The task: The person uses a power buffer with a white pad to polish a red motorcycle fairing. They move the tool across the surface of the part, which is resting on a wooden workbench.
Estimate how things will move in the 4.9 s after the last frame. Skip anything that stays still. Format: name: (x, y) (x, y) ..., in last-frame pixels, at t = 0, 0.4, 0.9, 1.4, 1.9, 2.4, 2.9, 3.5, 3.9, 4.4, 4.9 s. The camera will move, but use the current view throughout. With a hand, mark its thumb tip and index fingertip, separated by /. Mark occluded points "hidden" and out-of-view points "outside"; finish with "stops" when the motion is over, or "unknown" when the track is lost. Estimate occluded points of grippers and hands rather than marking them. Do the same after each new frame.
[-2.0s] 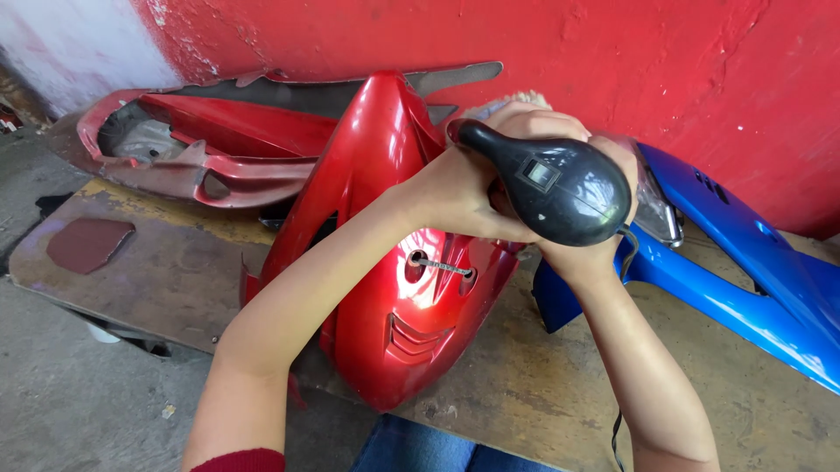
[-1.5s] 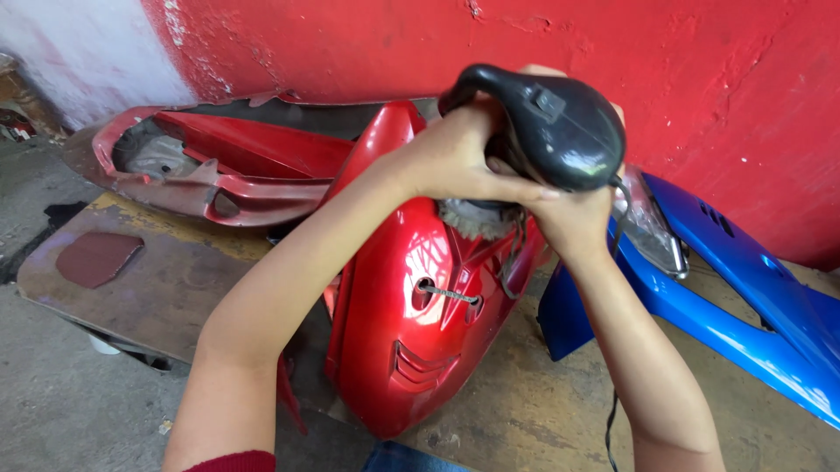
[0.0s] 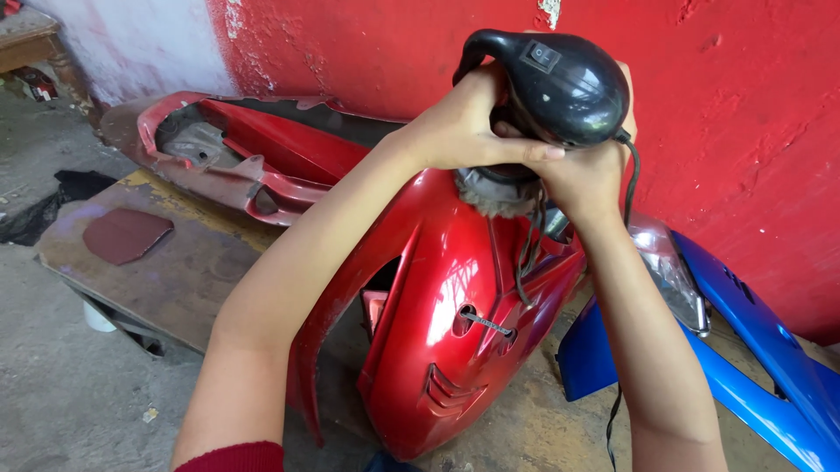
black power buffer with white pad: (538, 111) (502, 153) (511, 206) (543, 237) (552, 269) (552, 306) (552, 321) (539, 349) (515, 367) (511, 403) (513, 418)
left hand: (546, 163)/(547, 84) (507, 207)/(509, 128) (501, 269)/(509, 182) (530, 299)/(552, 215) (548, 327)/(580, 249) (551, 369)/(601, 308) (541, 379)/(590, 310) (532, 416)/(581, 353) (523, 437)/(556, 372) outside/(552, 421) outside/(558, 432)
right hand: (512, 139)/(532, 109) (471, 175)/(526, 118) (468, 244)/(538, 185) (503, 263)/(557, 230) (504, 283)/(555, 249) (532, 308)/(574, 309) (534, 325)/(579, 319) (594, 345)/(596, 335) (528, 371)/(531, 366) (568, 428)/(564, 424) (540, 458)/(531, 463)

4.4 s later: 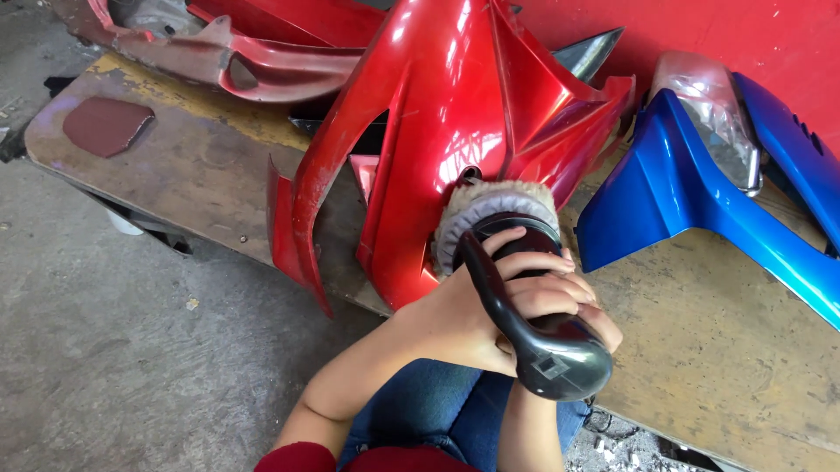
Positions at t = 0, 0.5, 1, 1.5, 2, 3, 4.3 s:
black power buffer with white pad: (525, 291) (528, 306) (551, 325) (564, 318) (616, 266) (684, 217) (717, 213)
left hand: (539, 365)/(572, 312) (564, 369)/(579, 323) (566, 400)/(606, 353) (590, 389)/(627, 344) (629, 335)/(686, 275) (680, 282)/(732, 198) (695, 274)/(743, 203)
right hand: (589, 311)/(584, 307) (556, 341)/(547, 345) (561, 323)/(550, 322) (596, 331)/(588, 305) (607, 325)/(621, 283) (635, 228)/(672, 211) (662, 218)/(704, 206)

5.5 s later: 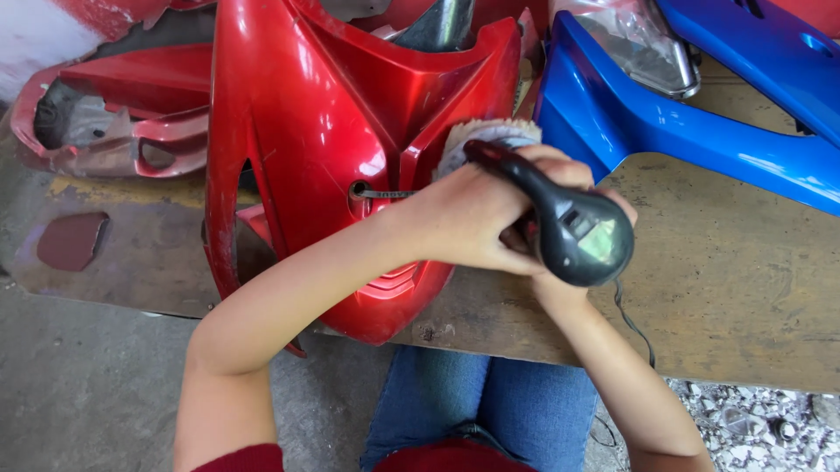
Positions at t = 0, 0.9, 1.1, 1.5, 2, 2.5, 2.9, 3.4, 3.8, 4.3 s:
black power buffer with white pad: (541, 203) (531, 253) (515, 236) (513, 225) (479, 239) (420, 255) (400, 263) (394, 302) (423, 312) (427, 312)
left hand: (544, 273)/(589, 187) (532, 319)/(579, 261) (516, 305)/(561, 235) (507, 306)/(551, 216) (480, 316)/(511, 230) (421, 335)/(436, 248) (407, 337)/(423, 265) (395, 372)/(396, 318) (441, 373)/(420, 327) (434, 375)/(427, 332)
right hand: (528, 210)/(585, 197) (505, 252)/(528, 234) (509, 252)/(537, 229) (500, 260)/(529, 234) (496, 263)/(521, 251) (449, 252)/(480, 250) (408, 273)/(449, 270) (434, 297)/(465, 299) (480, 314)/(499, 314) (490, 311)/(498, 305)

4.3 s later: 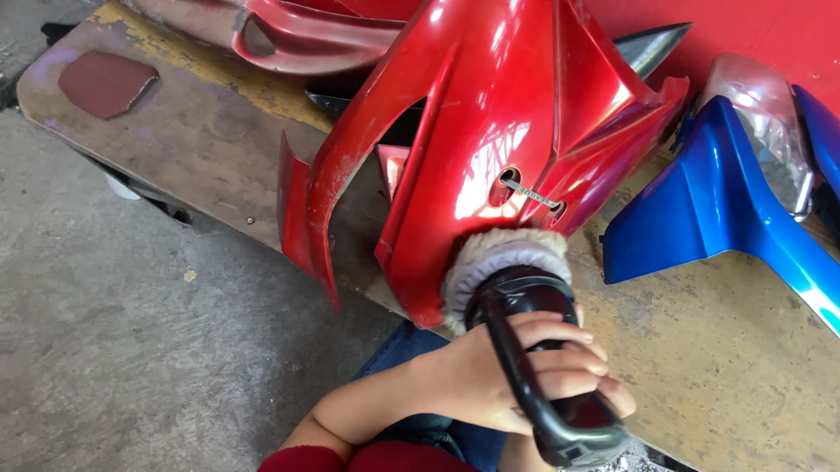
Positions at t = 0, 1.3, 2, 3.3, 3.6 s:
black power buffer with white pad: (535, 346) (453, 353) (403, 340) (452, 388) (444, 383)
left hand: (559, 419)/(596, 383) (472, 412)/(450, 389) (422, 385)/(398, 343) (467, 433)/(469, 426) (460, 421)/(469, 427)
right hand: (579, 364)/(589, 362) (525, 372)/(532, 363) (422, 335)/(436, 321) (470, 410)/(491, 397) (476, 407)/(500, 400)

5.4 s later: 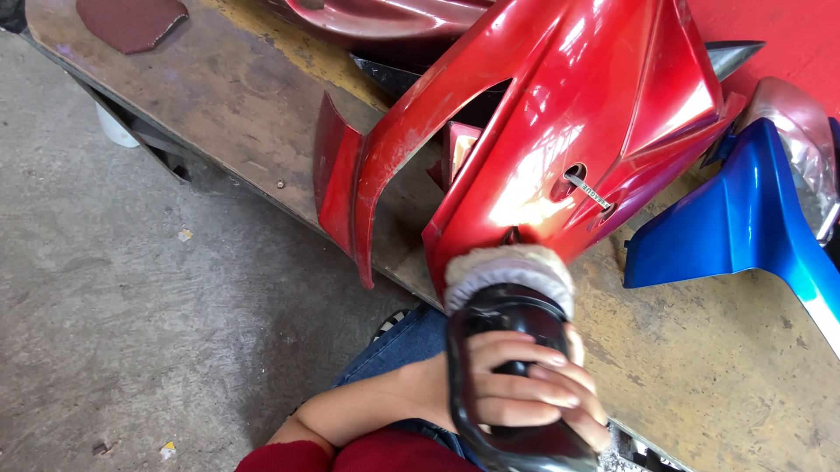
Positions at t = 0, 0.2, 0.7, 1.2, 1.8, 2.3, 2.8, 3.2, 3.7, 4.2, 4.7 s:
black power buffer with white pad: (518, 362) (512, 365) (496, 365) (482, 353) (435, 352) (342, 315) (337, 248) (338, 199) (337, 128) (361, 54) (435, 14)
left hand: (535, 411)/(551, 411) (526, 422)/(540, 419) (504, 427)/(516, 416) (492, 396)/(497, 392) (439, 397)/(430, 395) (348, 336)/(300, 320) (396, 282)/(285, 223) (389, 231)/(334, 167) (381, 152)/(323, 83) (405, 89)/outside (487, 72)/outside
right hand: (537, 460)/(546, 454) (551, 415)/(561, 411) (518, 409)/(530, 402) (496, 391)/(504, 377) (437, 395)/(454, 377) (337, 345)/(311, 324) (335, 288)/(295, 225) (322, 235)/(277, 157) (326, 162)/(304, 51) (350, 98)/outside (424, 55)/outside

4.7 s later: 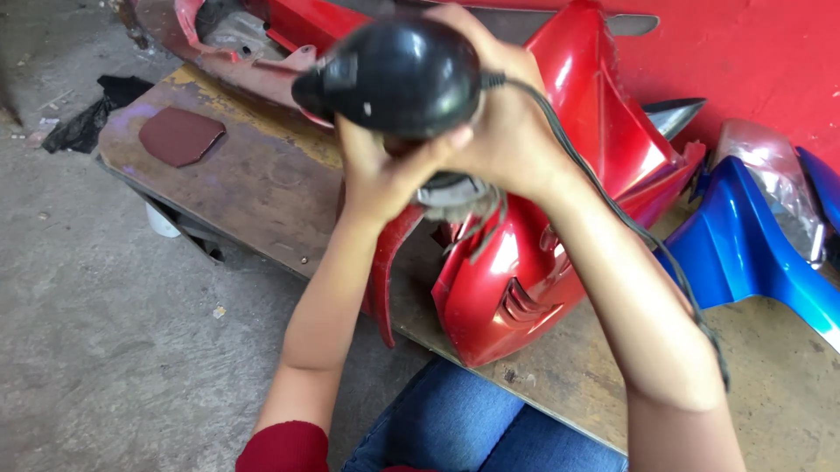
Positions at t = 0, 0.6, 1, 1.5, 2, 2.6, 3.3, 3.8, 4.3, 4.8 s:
black power buffer with white pad: (409, 108) (472, 90) (518, 67) (484, 32) outside outside outside outside (777, 13) (744, 47)
left hand: (456, 141)/(398, 70) (523, 151)/(451, 38) (553, 130)/(507, 15) (529, 83)/outside (599, 73)/outside (661, 35)/outside (732, 26)/outside (734, 48)/outside (742, 100)/outside (712, 128)/(767, 16)
right hand: (403, 137)/(418, 25) (463, 124)/(494, 28) (504, 97)/(552, 6) (467, 59)/outside (535, 33)/outside outside outside outside (703, 52)/(750, 26) (690, 58)/(816, 14)

